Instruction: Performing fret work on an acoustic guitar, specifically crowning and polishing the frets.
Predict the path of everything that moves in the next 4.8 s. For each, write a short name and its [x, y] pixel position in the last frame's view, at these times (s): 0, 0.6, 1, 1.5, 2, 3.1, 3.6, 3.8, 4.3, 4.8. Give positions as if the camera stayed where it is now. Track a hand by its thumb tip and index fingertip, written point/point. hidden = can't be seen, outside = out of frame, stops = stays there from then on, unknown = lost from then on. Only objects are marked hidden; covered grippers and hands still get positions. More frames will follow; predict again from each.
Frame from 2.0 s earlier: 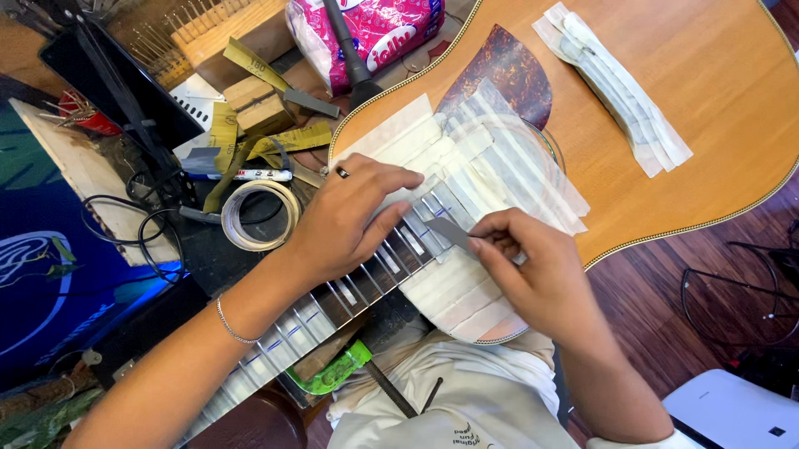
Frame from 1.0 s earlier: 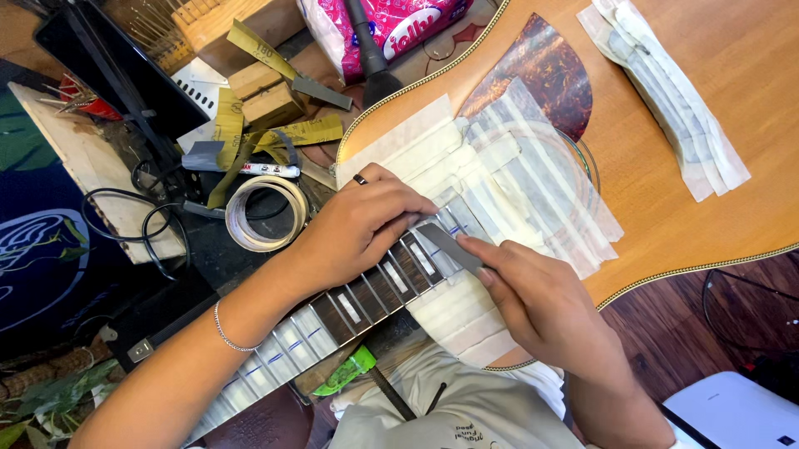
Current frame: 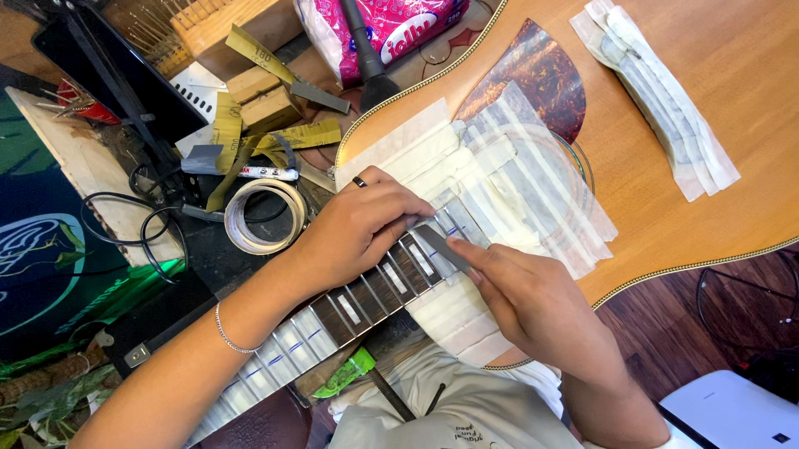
flat grey metal fret file: [449, 251] [467, 273] [482, 291] [490, 290] [484, 305] [451, 253] [485, 296] [485, 296] [505, 283] [510, 280]
left hand: [413, 219]/[430, 215] [412, 217]/[431, 214] [413, 218]/[431, 214] [413, 218]/[431, 214] [413, 219]/[430, 215] [405, 211]/[425, 198] [411, 215]/[428, 200] [412, 220]/[424, 213] [442, 280]/[440, 272] [451, 269]/[439, 261]
right hand: [472, 279]/[450, 241] [499, 298]/[471, 266] [515, 318]/[486, 285] [525, 313]/[498, 284] [513, 323]/[485, 295] [478, 272]/[455, 242] [516, 319]/[491, 290] [515, 318]/[490, 290] [541, 298]/[519, 276] [546, 294]/[524, 272]

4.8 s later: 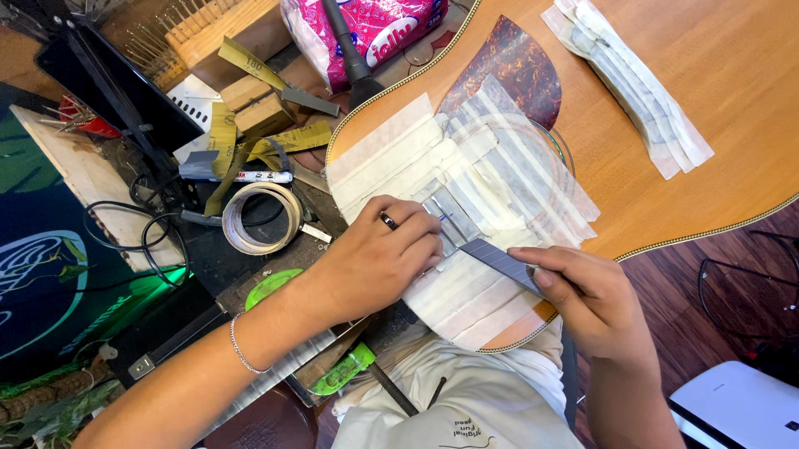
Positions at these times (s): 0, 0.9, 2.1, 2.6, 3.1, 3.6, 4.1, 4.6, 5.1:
flat grey metal fret file: [502, 263] [502, 254] [418, 247] [421, 244] [449, 275] [460, 288] [423, 266] [417, 241] [451, 279]
left hand: [444, 253]/[432, 247] [385, 184]/[379, 182] [387, 200]/[391, 202] [392, 211]/[393, 203] [390, 212]/[400, 200] [384, 211]/[406, 199] [397, 212]/[408, 202] stops
right hand: [537, 274]/[515, 255] [519, 290]/[507, 245] [443, 291]/[424, 261] [461, 294]/[425, 250] [489, 324]/[451, 285] [490, 332]/[465, 299] [457, 309]/[427, 273] [452, 289]/[421, 251] [491, 326]/[457, 289]

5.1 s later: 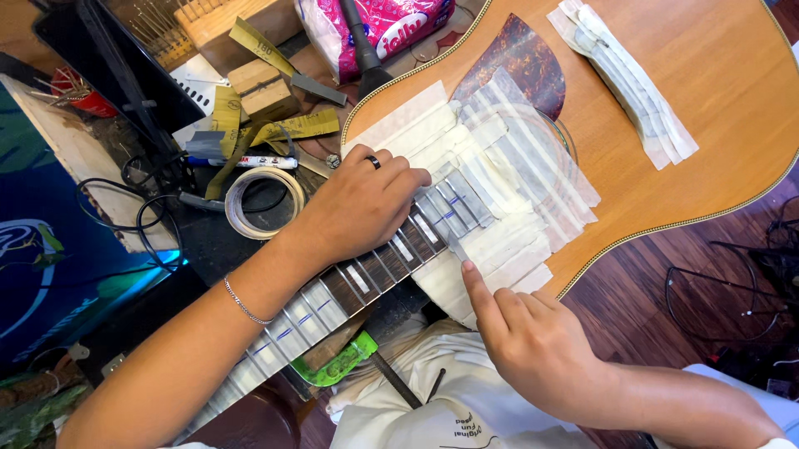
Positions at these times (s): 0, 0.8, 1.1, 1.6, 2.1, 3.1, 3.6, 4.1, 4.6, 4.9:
flat grey metal fret file: [462, 257] [507, 245] [477, 266] [472, 265] [472, 267] [520, 241] [528, 236] [525, 234] [469, 268] [466, 264]
left hand: [409, 195]/[423, 182] [412, 191]/[426, 181] [413, 190]/[425, 183] [411, 192]/[424, 184] [410, 194]/[424, 183] [445, 225]/[445, 233] [457, 228]/[452, 225] [458, 226]/[448, 216] [450, 226]/[447, 218] [457, 226]/[455, 223]
right hand: [500, 302]/[468, 266] [527, 283]/[513, 258] [500, 299]/[482, 275] [493, 300]/[477, 275] [493, 302]/[478, 277] [531, 277]/[536, 246] [538, 269]/[542, 237] [533, 265]/[539, 234] [494, 303]/[476, 283] [486, 307]/[472, 279]

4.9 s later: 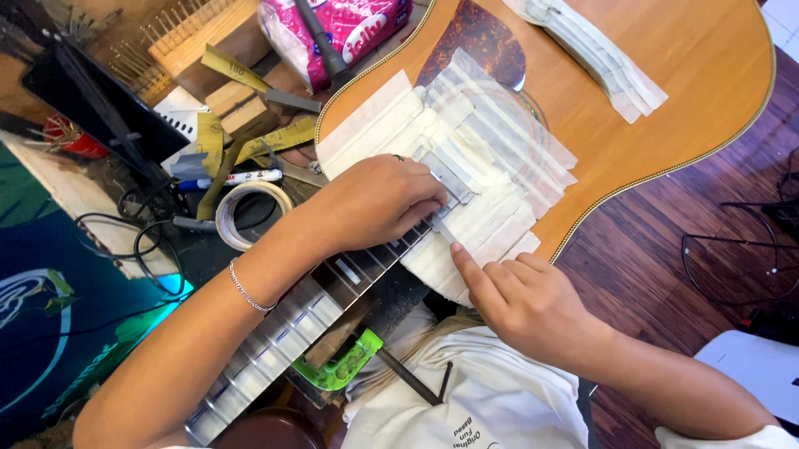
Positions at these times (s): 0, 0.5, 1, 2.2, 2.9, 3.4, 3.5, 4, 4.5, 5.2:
flat grey metal fret file: [449, 239] [460, 251] [494, 236] [487, 224] [455, 225] [414, 210] [413, 209] [418, 211] [416, 207] [416, 205]
left hand: [437, 206]/[436, 204] [431, 211]/[439, 212] [431, 208]/[426, 211] [384, 139]/[380, 138] [380, 150]/[361, 152] [370, 174]/[373, 172] [369, 177]/[376, 173] [373, 178]/[379, 172] [379, 177]/[380, 170] [381, 177]/[380, 169]
right hand: [475, 278]/[457, 254] [490, 298]/[465, 263] [510, 270]/[513, 243] [496, 256]/[503, 228] [471, 256]/[461, 233] [448, 238]/[414, 216] [447, 241]/[415, 216] [451, 245]/[418, 219] [442, 237]/[418, 220] [439, 235]/[416, 218]

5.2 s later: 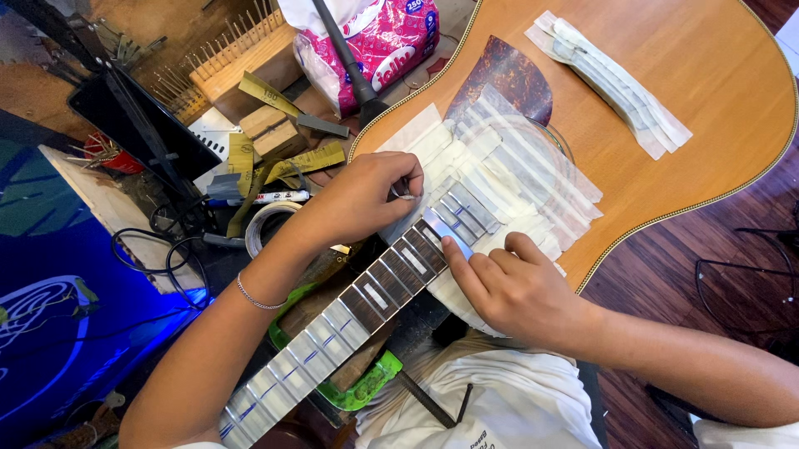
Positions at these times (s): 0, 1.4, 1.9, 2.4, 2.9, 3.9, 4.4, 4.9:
flat grey metal fret file: [448, 233] [450, 236] [453, 219] [450, 237] [450, 235] [451, 234] [492, 224] [502, 232]
left hand: [412, 203]/[412, 195] [427, 227]/[417, 196] [431, 209]/[414, 194] [429, 230]/[417, 194] [428, 229]/[416, 194] [428, 188]/[415, 190] [431, 212]/[425, 204] [422, 204]/[423, 207]
right hand: [470, 264]/[448, 246] [471, 269]/[447, 250] [476, 254]/[452, 232] [472, 272]/[449, 254] [472, 267]/[450, 251] [472, 266]/[453, 249] [518, 256]/[503, 238] [523, 262]/[514, 243]

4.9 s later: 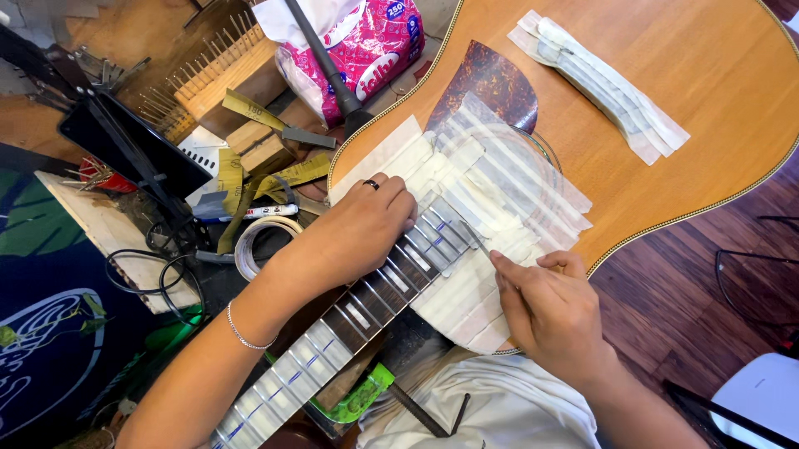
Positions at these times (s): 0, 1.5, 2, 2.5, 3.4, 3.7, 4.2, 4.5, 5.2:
flat grey metal fret file: [483, 247] [487, 277] [485, 282] [481, 285] [485, 282] [489, 280] [504, 266] [503, 264] [496, 272]
left hand: [402, 219]/[403, 222] [404, 212]/[392, 217] [401, 213]/[387, 216] [438, 261]/[415, 253] [443, 267]/[434, 261] [447, 265]/[436, 258] [454, 263]/[436, 254] stops
right hand: [505, 278]/[495, 258] [506, 303]/[500, 281] [506, 308]/[501, 284] [507, 310]/[495, 282] [511, 304]/[499, 281] [514, 301]/[503, 280] [530, 289]/[519, 269] [530, 286]/[521, 265] [524, 294]/[513, 274]

